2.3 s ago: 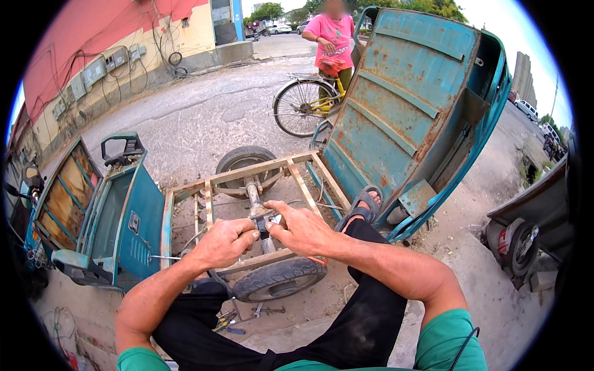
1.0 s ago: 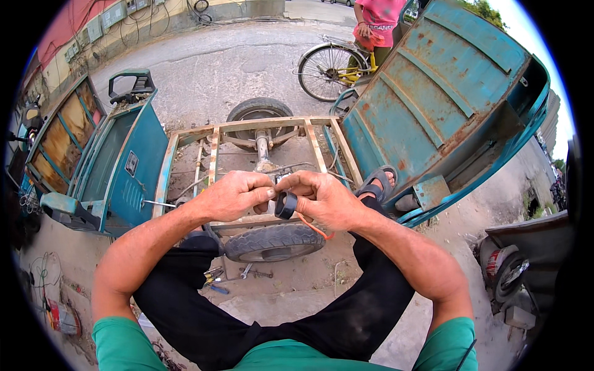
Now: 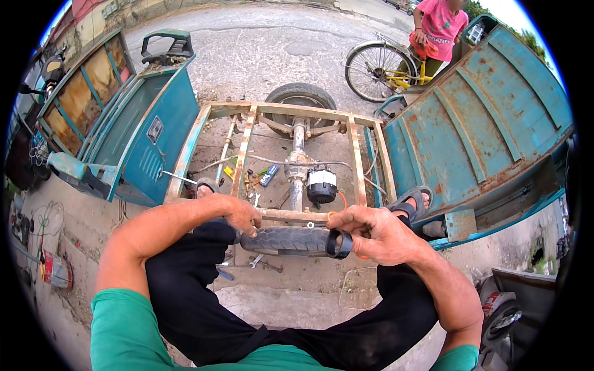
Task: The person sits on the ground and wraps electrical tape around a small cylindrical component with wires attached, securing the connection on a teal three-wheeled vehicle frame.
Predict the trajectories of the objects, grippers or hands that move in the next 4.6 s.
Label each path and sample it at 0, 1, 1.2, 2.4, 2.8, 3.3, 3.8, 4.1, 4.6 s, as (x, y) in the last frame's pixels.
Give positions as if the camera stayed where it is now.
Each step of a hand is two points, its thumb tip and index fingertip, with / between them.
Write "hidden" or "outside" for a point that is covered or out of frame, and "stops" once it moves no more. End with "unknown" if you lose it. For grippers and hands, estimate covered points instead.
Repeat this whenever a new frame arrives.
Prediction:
black electrical tape roll: (339, 244) (323, 246) (323, 245) (324, 249) (322, 254) (320, 257) stops
orange wire: (341, 202) (361, 203) (360, 203) hidden hidden (378, 214) hidden hidden hidden
left hand: (255, 231)/(258, 221) (251, 205)/(252, 195) (250, 204)/(251, 194) (246, 202)/(248, 191) stops
right hand: (348, 243)/(332, 223) (338, 246)/(319, 226) (338, 245)/(317, 225) (337, 247)/(319, 229) (338, 251)/(320, 233) (336, 256)/(320, 239) stops

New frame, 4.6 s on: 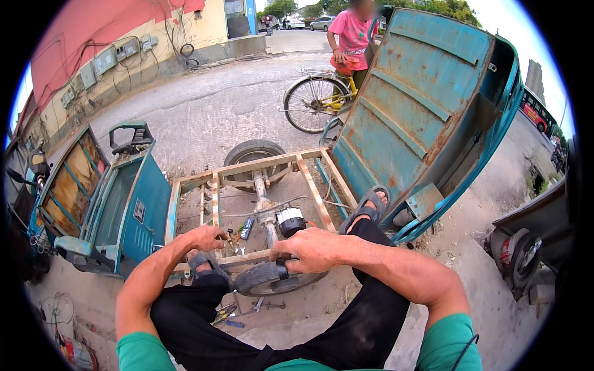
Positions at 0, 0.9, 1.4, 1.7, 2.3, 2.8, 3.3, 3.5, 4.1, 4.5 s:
black electrical tape roll: (282, 269) (289, 253) (282, 244) (286, 236) (287, 244) (287, 245) (285, 238) (289, 225) (279, 213) (277, 217)
orange wire: hidden (327, 263) (313, 258) (312, 257) (331, 262) (330, 261) (313, 256) stops
left hand: (224, 246)/(225, 238) (272, 240)/(276, 243) (275, 233)/(273, 246) (273, 232)/(272, 244) (273, 245)/(275, 249) (275, 244)/(274, 249) (272, 239)/(271, 243) (270, 238)/(272, 235) (267, 230)/(266, 231) (267, 231)/(266, 235)
right hand: (291, 264)/(276, 256) (298, 246)/(282, 238) (294, 238)/(283, 227) (289, 230)/(283, 224) (295, 238)/(286, 232) (294, 239)/(285, 233) (289, 234)/(282, 226) (287, 223)/(287, 225) (288, 219)/(284, 196) (281, 232)/(278, 200)

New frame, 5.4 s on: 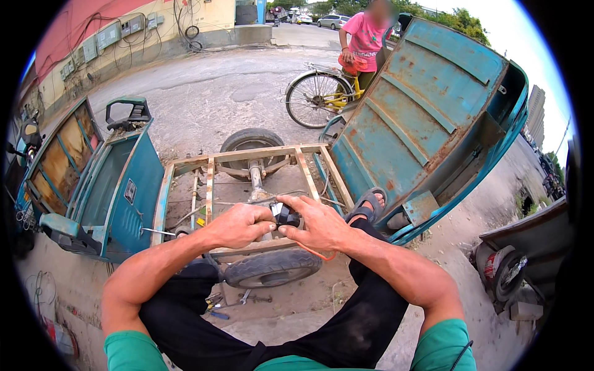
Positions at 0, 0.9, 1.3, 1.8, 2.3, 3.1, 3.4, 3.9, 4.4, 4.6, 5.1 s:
black electrical tape roll: (281, 214) (288, 215) (284, 215) (287, 218) (288, 221) (281, 229) (279, 232) (281, 238) (284, 237) (279, 238) (279, 238)
orange wire: (316, 253) (324, 254) (330, 256) (323, 254) (330, 257) (328, 259) (329, 259) stops
left hand: (273, 227)/(269, 228) (203, 125)/(224, 126) (210, 132)/(204, 111) (240, 175)/(239, 163) (255, 239)/(255, 224) (310, 212)/(297, 137) (286, 189)/(267, 130) (288, 208)/(300, 147) (282, 187)/(273, 122) (284, 198)/(278, 138) (284, 202)/(291, 169)
right hand: (285, 230)/(282, 197) (288, 231)/(287, 199) (288, 231)/(286, 199) (289, 234)/(288, 203) (290, 237)/(286, 208) (291, 246)/(282, 217) (283, 249)/(276, 219) (286, 252)/(280, 224) stops

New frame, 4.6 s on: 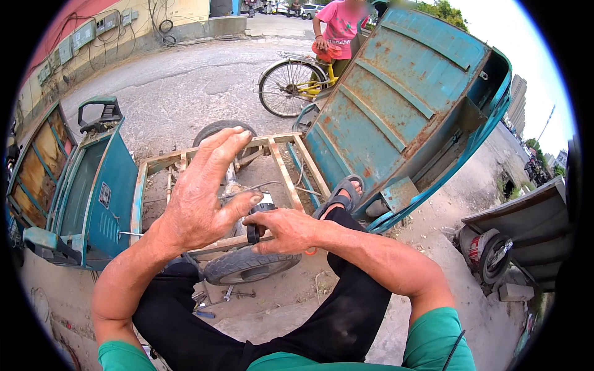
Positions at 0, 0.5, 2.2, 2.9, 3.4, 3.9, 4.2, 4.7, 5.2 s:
black electrical tape roll: (252, 234) (253, 234) (261, 210) (264, 212) (262, 218) (261, 235) (259, 240) (257, 230) (258, 226)
orange wire: (310, 253) (310, 252) (293, 248) (300, 249) (315, 249) (316, 251) (315, 253) (298, 250) (291, 247)
left hand: (251, 193)/(240, 129) (250, 198)/(256, 161) (253, 222)/(249, 226) (255, 220)/(246, 226) (254, 223)/(247, 226) (252, 229)/(246, 233) (251, 231)/(246, 236) (250, 230)/(245, 233) (246, 232)/(243, 230)
right hand: (259, 250)/(250, 221) (258, 250)/(249, 222) (265, 228)/(264, 198) (265, 228)/(262, 194) (262, 229)/(256, 204) (265, 240)/(258, 217) (260, 242)/(256, 224) (259, 229)/(256, 188) (358, 54)/(360, 47)

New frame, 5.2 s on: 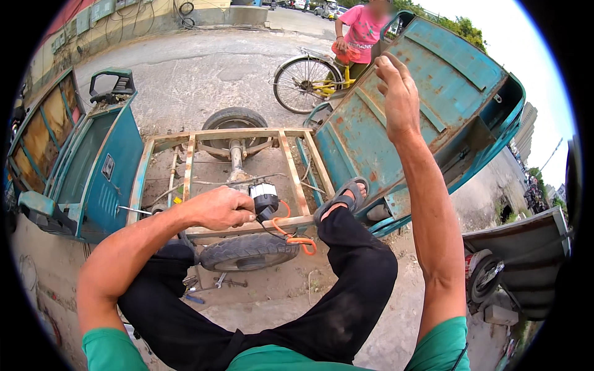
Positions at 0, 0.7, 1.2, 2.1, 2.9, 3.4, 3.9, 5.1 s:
black electrical tape roll: (264, 214) (254, 216) (258, 219) (272, 207) (266, 237) (269, 210) (274, 207) (276, 201)
orange wire: (294, 238) (284, 240) (285, 245) (292, 240) (301, 251) (294, 239) (280, 231) (298, 238)
left hand: (251, 219)/(247, 217) (243, 218)/(239, 217) (246, 220)/(240, 220) (263, 207)/(255, 215) (268, 217)/(263, 218) (265, 192)/(262, 203) (263, 184)/(261, 198) (259, 201)/(260, 206)
right hand: (383, 60)/(383, 54) (345, 104)/(348, 79) outside (268, 219)/(271, 192) (268, 233)/(269, 237) (273, 215)/(274, 189) (280, 202)/(277, 191) (272, 192)/(273, 193)

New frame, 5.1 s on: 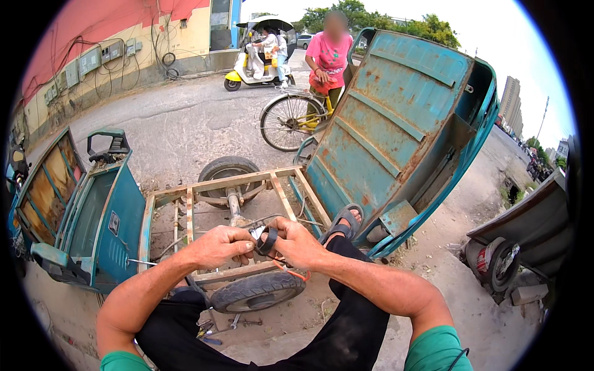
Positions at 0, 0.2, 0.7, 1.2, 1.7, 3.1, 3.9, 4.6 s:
black electrical tape roll: (266, 241) (268, 231) (266, 238) (269, 230) (260, 231) (255, 255) (269, 231) (258, 241)
left hand: (251, 243)/(254, 248) (246, 233)/(248, 240) (246, 240)/(249, 243) (249, 241)/(248, 237) (246, 241)/(240, 240) (252, 235)/(250, 247) (249, 241)/(248, 242) (245, 234)/(241, 244)
right hand: (260, 234)/(264, 234) (265, 225)/(265, 228) (261, 243)/(261, 241) (264, 234)/(262, 236) (266, 236)/(264, 217) (263, 248)/(263, 235) (268, 234)/(270, 235) (264, 248)/(260, 226)

